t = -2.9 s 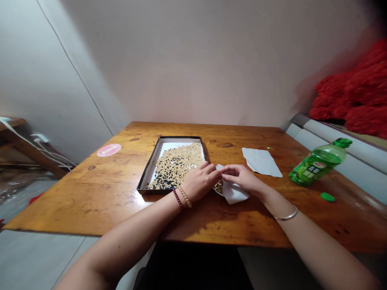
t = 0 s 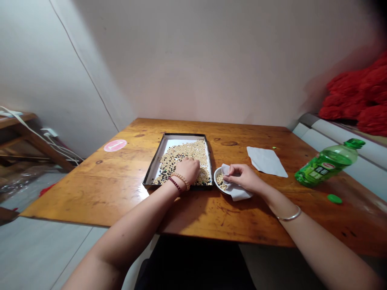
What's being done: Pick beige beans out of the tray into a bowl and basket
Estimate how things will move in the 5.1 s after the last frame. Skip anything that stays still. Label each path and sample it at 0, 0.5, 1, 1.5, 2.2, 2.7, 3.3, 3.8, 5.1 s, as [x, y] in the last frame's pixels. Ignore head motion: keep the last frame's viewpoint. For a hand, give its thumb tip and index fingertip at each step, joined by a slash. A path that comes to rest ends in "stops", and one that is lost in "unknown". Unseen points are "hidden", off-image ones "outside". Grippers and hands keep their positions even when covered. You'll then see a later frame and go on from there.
left hand: [199, 167]/[196, 168] [200, 168]/[197, 170] [199, 169]/[194, 171] [200, 171]/[195, 172] [199, 172]/[195, 174] [214, 173]/[212, 174] [224, 177]/[222, 175] [225, 177]/[219, 177] [192, 163]/[190, 167]
right hand: [223, 178]/[232, 179] [224, 175]/[224, 179] [226, 169]/[221, 171] [226, 170]/[222, 172] [227, 167]/[222, 169] [228, 166]/[223, 167] [225, 176]/[221, 171] [224, 180]/[222, 182] [224, 174]/[222, 177]

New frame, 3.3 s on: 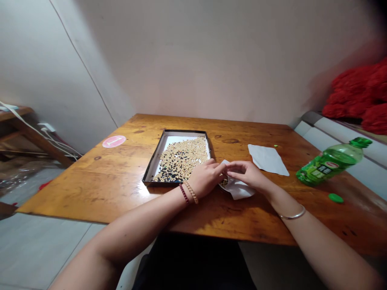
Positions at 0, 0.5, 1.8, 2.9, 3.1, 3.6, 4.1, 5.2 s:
left hand: [225, 175]/[222, 173] [226, 175]/[220, 174] [192, 160]/[190, 164] [194, 162]/[191, 165] [194, 162]/[191, 166] [213, 161]/[210, 162] [224, 173]/[219, 171] [223, 172]/[218, 170]
right hand: [226, 174]/[222, 168] [225, 178]/[223, 180] [225, 171]/[223, 175] [225, 172]/[224, 175] [225, 172]/[225, 175] [227, 167]/[226, 169] [227, 168]/[223, 171] [225, 171]/[227, 174]

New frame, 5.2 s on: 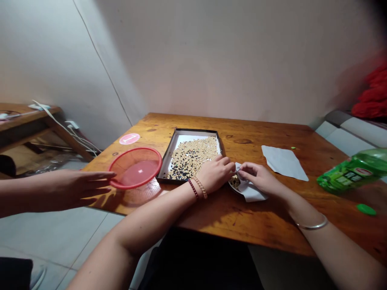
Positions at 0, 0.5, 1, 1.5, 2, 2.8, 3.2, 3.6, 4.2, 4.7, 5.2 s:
crumpled white paper tissue: [250, 189] [250, 190] [251, 185] [252, 190] [249, 183] [269, 161] [263, 168] stops
small white bowl: [236, 182] [236, 182] [243, 187] [241, 189] [242, 185] [254, 180] [218, 162] [131, 159] [127, 168] [135, 159] [127, 149]
left hand: [235, 172]/[230, 170] [235, 174]/[230, 171] [244, 193]/[235, 183] [238, 198]/[239, 187] [237, 191]/[237, 189] [240, 191]/[242, 188] [196, 169]/[199, 170] [119, 165]/[119, 166] [118, 164]/[120, 163] [125, 153]/[128, 152] [116, 145]/[111, 147]
right hand: [237, 172]/[239, 175] [237, 175]/[238, 178] [241, 167]/[236, 168] [236, 175]/[236, 173] [241, 167]/[237, 168] [276, 146]/[272, 149] [265, 152]/[264, 153] [257, 157]/[256, 156] stops

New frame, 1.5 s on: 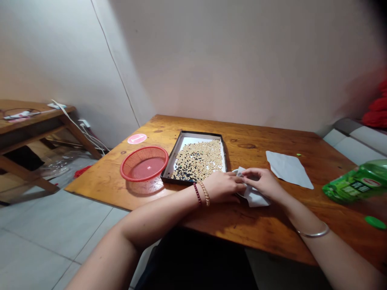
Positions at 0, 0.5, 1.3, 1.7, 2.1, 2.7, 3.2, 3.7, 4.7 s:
crumpled white paper tissue: [254, 193] [252, 186] [273, 166] [267, 172] stops
small white bowl: [243, 192] [244, 188] [256, 184] [221, 164] [140, 157] [136, 166] [143, 158] [136, 148] [134, 141]
left hand: [240, 200]/[241, 191] [239, 194]/[239, 192] [242, 194]/[244, 192] [200, 170]/[203, 171] [129, 162]/[128, 164] [127, 161]/[129, 161] [134, 151]/[137, 151] [126, 144]/[122, 145] [131, 147]/[131, 144]
right hand: [239, 178]/[239, 176] [244, 171]/[240, 171] [280, 151]/[276, 154] [269, 157]/[267, 157] [261, 162]/[260, 161] [262, 160]/[262, 161] stops

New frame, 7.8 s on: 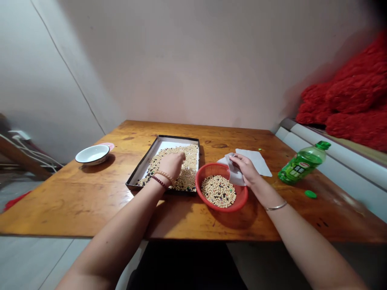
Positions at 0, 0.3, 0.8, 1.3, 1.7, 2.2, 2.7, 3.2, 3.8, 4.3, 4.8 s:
crumpled white paper tissue: [233, 169] [233, 169] [225, 182] [224, 186] [222, 183] [221, 180] [225, 180] [223, 184] [222, 184] [220, 181] [221, 188]
left hand: [183, 160]/[184, 161] [214, 176]/[211, 174] [213, 177]/[211, 177] [214, 180]/[208, 174] [187, 169]/[183, 170] [187, 171]/[183, 174] [214, 175]/[210, 175] [207, 171]/[203, 171] [192, 173]/[187, 175] [190, 172]/[189, 173] [214, 177]/[211, 176]
right hand: [230, 156]/[231, 158] [225, 157]/[225, 160] [213, 173]/[211, 175] [211, 182]/[212, 185] [212, 179]/[214, 184] [213, 175]/[212, 177] [215, 169]/[211, 175] [212, 177]/[213, 180] [213, 174]/[213, 179] [215, 170]/[214, 174] [215, 172]/[213, 183]

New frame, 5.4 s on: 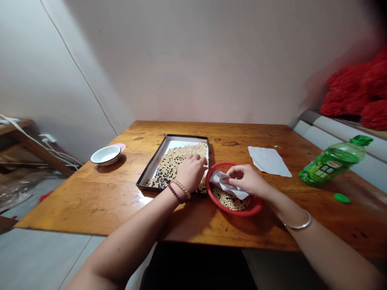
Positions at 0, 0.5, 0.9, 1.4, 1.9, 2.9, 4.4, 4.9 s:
crumpled white paper tissue: [230, 185] [230, 187] [230, 183] [238, 170] [282, 155] [235, 189] [234, 186] [232, 185]
left hand: [208, 168]/[205, 166] [201, 173]/[196, 176] [200, 172]/[197, 175] [200, 172]/[197, 174] [213, 167]/[211, 167] [225, 177]/[220, 177] [199, 171]/[197, 173] [200, 171]/[197, 174]
right hand: [223, 181]/[225, 181] [222, 180]/[226, 180] [224, 172]/[229, 182] [244, 155]/[241, 160] [275, 141]/[272, 152] [226, 175]/[223, 182] [224, 178]/[229, 182] [226, 174]/[228, 180]

